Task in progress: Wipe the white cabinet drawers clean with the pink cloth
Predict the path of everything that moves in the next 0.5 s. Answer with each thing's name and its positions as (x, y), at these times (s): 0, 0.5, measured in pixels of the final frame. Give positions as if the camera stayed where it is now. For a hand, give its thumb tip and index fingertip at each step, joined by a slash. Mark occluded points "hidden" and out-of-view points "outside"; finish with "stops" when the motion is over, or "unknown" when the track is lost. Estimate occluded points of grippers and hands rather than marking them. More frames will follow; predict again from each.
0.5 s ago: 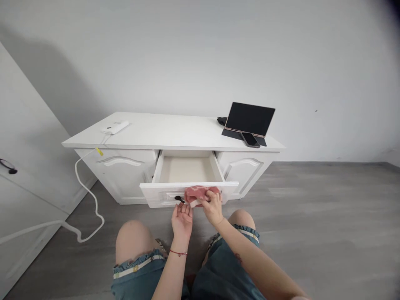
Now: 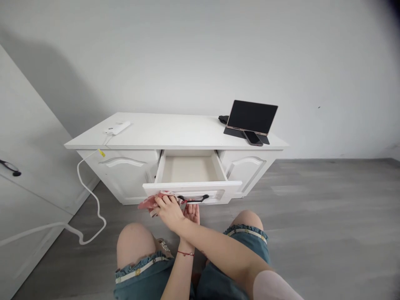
pink cloth: (154, 203) (178, 208)
right hand: (157, 212)/(157, 209) (179, 217)/(177, 213)

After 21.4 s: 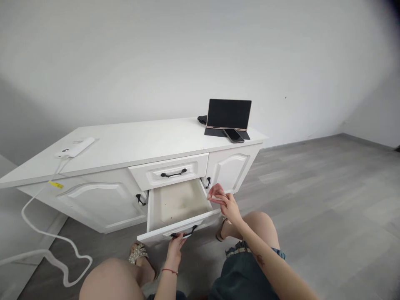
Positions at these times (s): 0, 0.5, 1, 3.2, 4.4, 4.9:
pink cloth: (216, 194) (204, 195) (163, 211) (240, 210) (246, 206) (240, 194)
white drawer with black handle: (171, 172) (171, 172) (171, 172) (171, 172) (171, 171) (172, 187)
white drawer with black handle and stained interior: (177, 217) (180, 217) (178, 219) (175, 193) (176, 188) hidden
left hand: (182, 233)/(181, 233) (182, 233)/(180, 232) (182, 233)/(181, 231) (177, 196)/(174, 198) (172, 175)/(171, 174) (176, 197)/(172, 198)
right hand: (222, 204)/(216, 197) (207, 187)/(206, 189) (170, 213)/(161, 212) (241, 207)/(237, 208) (248, 203)/(242, 207) unknown

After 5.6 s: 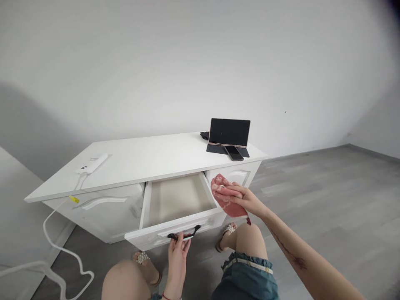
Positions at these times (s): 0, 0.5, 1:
pink cloth: (226, 196) (208, 198) (208, 197)
right hand: (227, 197)/(221, 187) (218, 200)/(208, 199) (214, 203)/(207, 198)

